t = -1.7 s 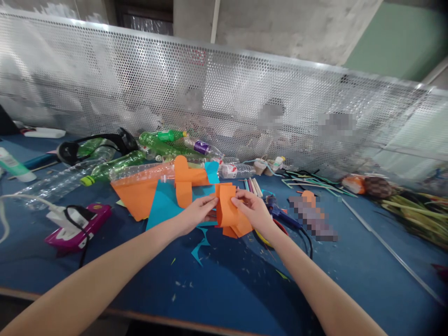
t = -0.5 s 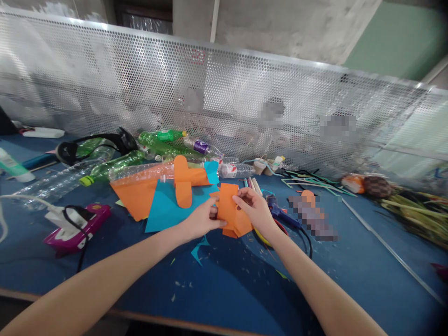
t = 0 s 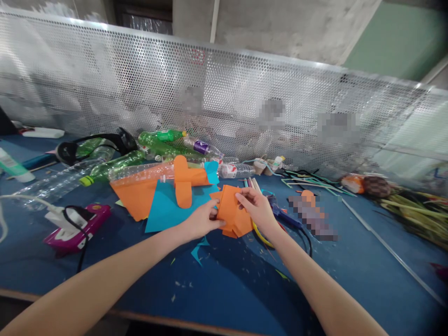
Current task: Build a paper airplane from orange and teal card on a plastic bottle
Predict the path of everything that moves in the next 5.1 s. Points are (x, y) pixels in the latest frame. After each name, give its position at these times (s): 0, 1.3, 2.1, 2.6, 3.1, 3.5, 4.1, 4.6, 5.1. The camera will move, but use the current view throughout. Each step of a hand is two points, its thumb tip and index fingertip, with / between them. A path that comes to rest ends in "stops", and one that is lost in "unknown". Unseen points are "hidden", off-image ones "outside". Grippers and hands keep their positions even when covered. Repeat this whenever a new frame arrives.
orange card strip: (228, 204) (225, 185) (222, 185) (222, 186) (215, 195) (219, 204) (219, 207) stops
left hand: (228, 224)/(229, 204) (226, 204)/(226, 210) (227, 208)/(230, 204) (226, 208)/(224, 211) (219, 203)/(217, 197) (204, 181)/(216, 193) (221, 205)/(221, 207) (222, 207)/(222, 209) (219, 203)/(219, 204)
right hand: (237, 194)/(237, 196) (223, 208)/(229, 210) (229, 205)/(232, 207) (229, 206)/(231, 211) (234, 201)/(235, 203) (239, 199)/(239, 200) (235, 199)/(235, 203) (237, 197)/(237, 202) (252, 189)/(248, 199)

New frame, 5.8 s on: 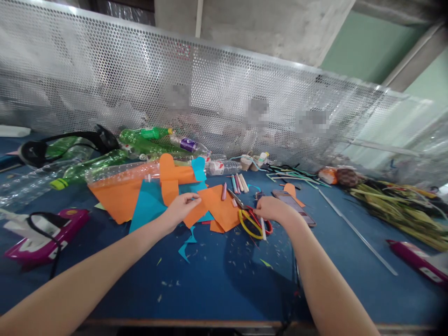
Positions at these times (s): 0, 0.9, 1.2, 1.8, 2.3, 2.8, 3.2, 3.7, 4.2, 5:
orange card strip: (199, 207) (200, 208) (198, 198) (183, 182) (195, 204) (209, 200) (215, 190) (218, 176) (201, 195) (169, 175)
red and yellow scissors: (250, 217) (242, 204) (241, 184) (219, 198) (222, 198) (236, 194) (236, 196) (234, 193) (232, 193) (207, 205)
left hand: (204, 199)/(204, 202) (203, 198)/(202, 199) (201, 189)/(202, 190) (186, 176)/(188, 179) (205, 195)/(197, 203) (205, 207)/(211, 186) (192, 186)/(188, 182) (216, 208)/(210, 213) (203, 193)/(204, 184) (177, 177)/(172, 173)
right hand: (256, 212)/(262, 220) (241, 205)/(247, 207) (232, 187)/(230, 194) (230, 187)/(224, 212) (209, 210)/(220, 203) (223, 192)/(225, 198) (226, 189)/(228, 192) (231, 185)/(232, 188) (219, 194)/(220, 197) (219, 191)/(217, 219)

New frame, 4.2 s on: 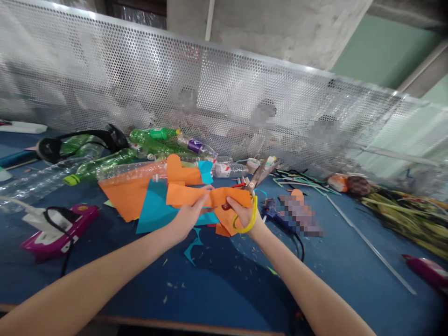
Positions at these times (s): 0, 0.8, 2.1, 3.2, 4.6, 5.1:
orange card strip: (209, 197) (177, 175) (191, 185) (190, 185) (189, 185) (185, 186)
red and yellow scissors: (248, 199) (229, 209) (221, 223) stops
left hand: (211, 195)/(212, 186) (185, 178)/(181, 174) (202, 185)/(198, 179) stops
right hand: (227, 197)/(228, 200) (227, 194)/(224, 222) (212, 214)/(216, 234) stops

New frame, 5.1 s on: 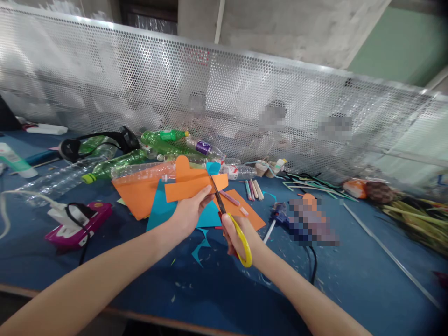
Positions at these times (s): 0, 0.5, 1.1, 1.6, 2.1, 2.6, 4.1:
orange card strip: (195, 187) (196, 190) (198, 190) (193, 190) (217, 205) (221, 210) (221, 202)
red and yellow scissors: (228, 222) (229, 222) (230, 220) (231, 215) (257, 208) (252, 210) (269, 216)
left hand: (211, 187)/(209, 183) (216, 191)/(213, 186) (217, 192)/(214, 185) (214, 193)/(212, 187) (224, 219)/(220, 198) (225, 225)/(211, 189) (213, 201)/(212, 198)
right hand: (221, 214)/(226, 236) (223, 214)/(224, 239) (222, 212)/(227, 232) (222, 210)/(227, 224) (256, 202)/(265, 210) (253, 208)/(261, 209) (230, 209)/(231, 204)

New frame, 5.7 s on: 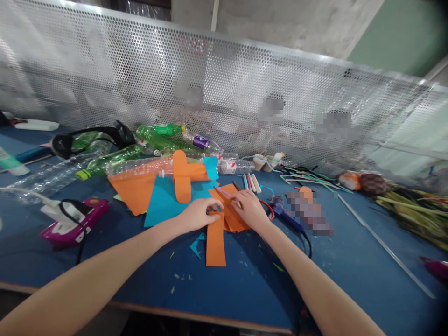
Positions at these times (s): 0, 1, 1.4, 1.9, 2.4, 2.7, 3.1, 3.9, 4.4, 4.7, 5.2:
orange card strip: (216, 240) (211, 230) (213, 229) (207, 233) (213, 219) (218, 216) (214, 209) (213, 203) (211, 200) (212, 209) (206, 214)
pink pen: (225, 195) (242, 190) (232, 189) (235, 186) (257, 185) (253, 196) (253, 199) (250, 197) (242, 193) (244, 194) (246, 194)
orange card offcut: (236, 220) (236, 220) (236, 220) (236, 220) (236, 220) (236, 220) (236, 220) (235, 210) (231, 211) (238, 216) (243, 226)
left hand: (219, 216)/(224, 211) (210, 207)/(216, 207) (210, 253)/(220, 237) (208, 264)/(218, 234) (209, 227)/(211, 228) (219, 235)/(217, 235) (225, 229)/(218, 228) (221, 217)/(220, 211) (222, 215)/(221, 214) (209, 205)/(210, 198) (212, 215)/(207, 211)
right hand: (235, 202)/(231, 201) (250, 183)/(255, 194) (238, 189)/(237, 193) (239, 185)/(232, 192) (248, 189)/(243, 185) (240, 204)/(239, 198) (238, 200)/(234, 198) (233, 212)/(232, 202) (225, 200)/(231, 193) (231, 202)/(236, 195) (239, 193)/(238, 190)

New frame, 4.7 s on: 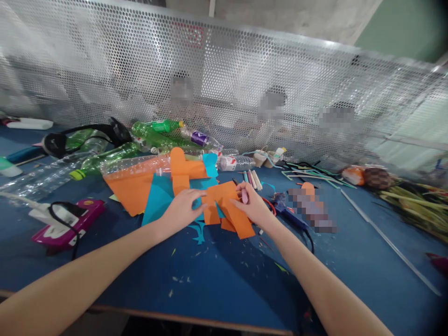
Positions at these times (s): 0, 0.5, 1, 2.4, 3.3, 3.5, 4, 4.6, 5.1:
orange card strip: (211, 209) (205, 214) (208, 219) (208, 209) (211, 208) (210, 205) (212, 208) (219, 221) (219, 228)
pink pen: (244, 195) (246, 194) (233, 203) (230, 204) (227, 202) (225, 201) (223, 200) (231, 190) (231, 194)
orange card offcut: (238, 217) (244, 229) stops
left hand: (208, 205)/(208, 197) (211, 215)/(206, 211) (210, 218)/(209, 211) (212, 205)/(213, 207) (211, 206)/(211, 200) (209, 204)/(208, 197) (206, 196)/(210, 201) (210, 216)/(216, 207) (208, 215)/(213, 214)
right hand: (231, 201)/(236, 193) (239, 192)/(238, 188) (239, 201)/(227, 199) (233, 210)/(228, 201) (227, 201)/(227, 203) (229, 203)/(225, 202) (230, 206)/(226, 201) (242, 191)/(236, 189) (232, 199)/(230, 194)

